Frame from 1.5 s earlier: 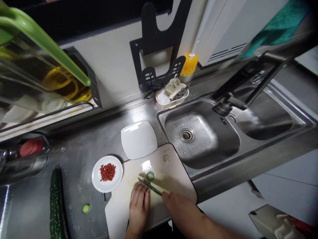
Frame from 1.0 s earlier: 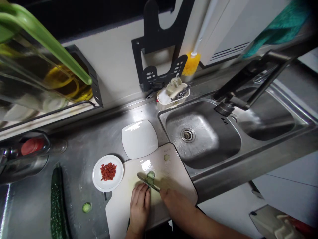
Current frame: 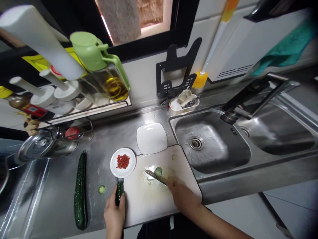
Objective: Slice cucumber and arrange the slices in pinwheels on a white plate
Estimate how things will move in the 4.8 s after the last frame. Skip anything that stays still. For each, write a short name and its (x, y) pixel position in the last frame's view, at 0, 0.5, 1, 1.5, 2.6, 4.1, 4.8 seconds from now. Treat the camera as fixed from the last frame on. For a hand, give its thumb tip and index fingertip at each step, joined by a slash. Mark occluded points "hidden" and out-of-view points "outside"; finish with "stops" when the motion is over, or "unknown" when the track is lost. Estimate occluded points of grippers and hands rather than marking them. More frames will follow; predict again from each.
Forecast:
kitchen knife: (158, 178) (161, 184) (166, 181) (168, 195) (170, 193) (166, 193) (168, 192)
shorter cut cucumber: (119, 195) (118, 196) (118, 203) stops
cucumber slice: hidden (162, 185) (161, 183) (156, 173) (147, 179) (146, 180) hidden
left hand: (122, 195)/(117, 186) (123, 190)/(114, 183) (163, 185)/(161, 184) (158, 175)/(158, 172) (144, 181)/(147, 184) (143, 181)/(147, 183) (142, 181)/(143, 174)
right hand: (178, 190)/(169, 186) (182, 195)/(173, 191) (181, 189)/(170, 183) (190, 203)/(178, 198) (190, 206)/(186, 209) (189, 212)/(177, 202) (192, 212)/(179, 202)

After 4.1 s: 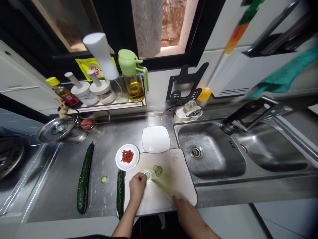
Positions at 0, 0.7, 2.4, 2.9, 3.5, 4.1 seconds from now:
cucumber slice: (148, 175) hidden (136, 174) (136, 174) (136, 174) hidden
cucumber slice: hidden hidden (151, 176) (151, 175) (150, 175) (136, 174)
left hand: (145, 176)/(147, 179) (144, 175)/(145, 170) (148, 175)/(150, 177) (148, 175)/(150, 177) (148, 175)/(149, 178) (136, 175)/(136, 173)
right hand: (185, 208)/(174, 199) (187, 208)/(176, 200) (182, 203)/(172, 196) (179, 201)/(170, 193) (186, 209)/(176, 199) (186, 209)/(177, 200)

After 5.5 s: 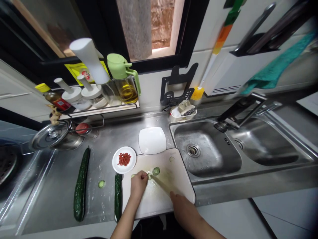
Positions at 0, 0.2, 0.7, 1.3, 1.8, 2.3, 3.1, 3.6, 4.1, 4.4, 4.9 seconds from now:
kitchen knife: (163, 185) (161, 184) (159, 183) (167, 191) (167, 191) (168, 193) (166, 188) (161, 182) (160, 182) (166, 189) (167, 190)
cucumber slice: (150, 176) (149, 176) (150, 176) (140, 176) (134, 177) (133, 176) (133, 176) (133, 176) (133, 176) (133, 176) hidden
cucumber slice: hidden hidden hidden hidden hidden (152, 172) (151, 175) (150, 176) (150, 176) (150, 176) (134, 176)
left hand: (147, 176)/(149, 179) (146, 176)/(149, 178) (146, 176)/(149, 178) (138, 177)/(139, 178) (132, 178)/(133, 177) (154, 174)/(155, 170) (148, 175)/(150, 178) (147, 175)/(150, 177) (147, 175)/(150, 177) (147, 175)/(149, 178) (132, 177)/(133, 177)
right hand: (182, 204)/(172, 196) (179, 201)/(170, 196) (176, 201)/(168, 194) (187, 209)/(177, 201) (186, 210)/(177, 202) (187, 210)/(177, 201) (186, 206)/(175, 198) (177, 198)/(168, 191) (175, 197)/(167, 190) (184, 205)/(174, 197) (187, 207)/(177, 199)

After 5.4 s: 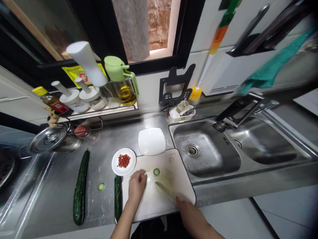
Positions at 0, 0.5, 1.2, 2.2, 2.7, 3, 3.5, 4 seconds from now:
kitchen knife: (168, 191) (169, 192) (165, 187) (160, 181) (167, 189) stops
cucumber slice: hidden (155, 173) (150, 175) (150, 174) (148, 175) (135, 178) (134, 177) (132, 177)
left hand: (143, 176)/(144, 175) (156, 174)/(156, 175) (148, 175)/(150, 176) (148, 175)/(150, 176) (146, 175)/(148, 176) (134, 178)/(135, 179) (147, 175)/(148, 173) (156, 174)/(156, 174)
right hand: (187, 208)/(178, 201) (187, 209)/(178, 200) (185, 207)/(174, 197) (176, 198)/(167, 191) (186, 207)/(176, 199) stops

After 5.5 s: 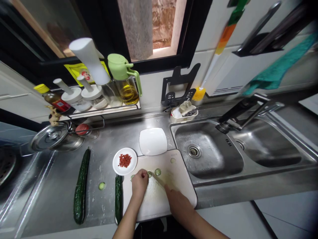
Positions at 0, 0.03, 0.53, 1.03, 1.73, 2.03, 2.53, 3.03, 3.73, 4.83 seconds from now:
kitchen knife: (160, 181) (160, 181) (159, 181) (160, 184) (165, 188) (165, 188) (166, 190) (166, 189) (162, 182) (166, 188)
cucumber slice: (150, 174) (150, 174) (149, 174) (149, 174) (134, 178) stops
cucumber slice: hidden hidden hidden hidden hidden hidden (156, 172) (153, 174) (152, 175) (149, 176)
left hand: (147, 175)/(149, 175) (147, 175)/(149, 175) (147, 174)/(149, 175) (147, 174)/(149, 175) (132, 180)/(133, 177) (148, 176)/(148, 172) (156, 174)/(157, 173) (151, 175)/(153, 175) (148, 176)/(151, 175) (147, 176)/(149, 175)
right hand: (176, 198)/(166, 188) (175, 197)/(166, 188) (173, 197)/(166, 189) (176, 201)/(167, 191) (184, 207)/(175, 197) (184, 206)/(175, 196) (184, 207)/(175, 197) (186, 209)/(175, 197) (178, 200)/(170, 192) (184, 206)/(175, 196)

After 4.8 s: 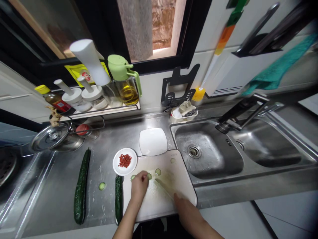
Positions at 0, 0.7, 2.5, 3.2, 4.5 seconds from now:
kitchen knife: (166, 188) (167, 189) (161, 182) hidden (166, 189)
cucumber slice: (149, 176) hidden (133, 178) (133, 178) hidden
cucumber slice: (158, 172) (158, 172) (152, 174) (151, 174) (134, 178)
left hand: (147, 177)/(149, 175) (140, 177)/(141, 174) (149, 175)/(151, 175) (149, 175)/(151, 175) (136, 180)/(135, 177)
right hand: (184, 206)/(175, 196) (185, 206)/(176, 198) (178, 199)/(170, 191) unknown

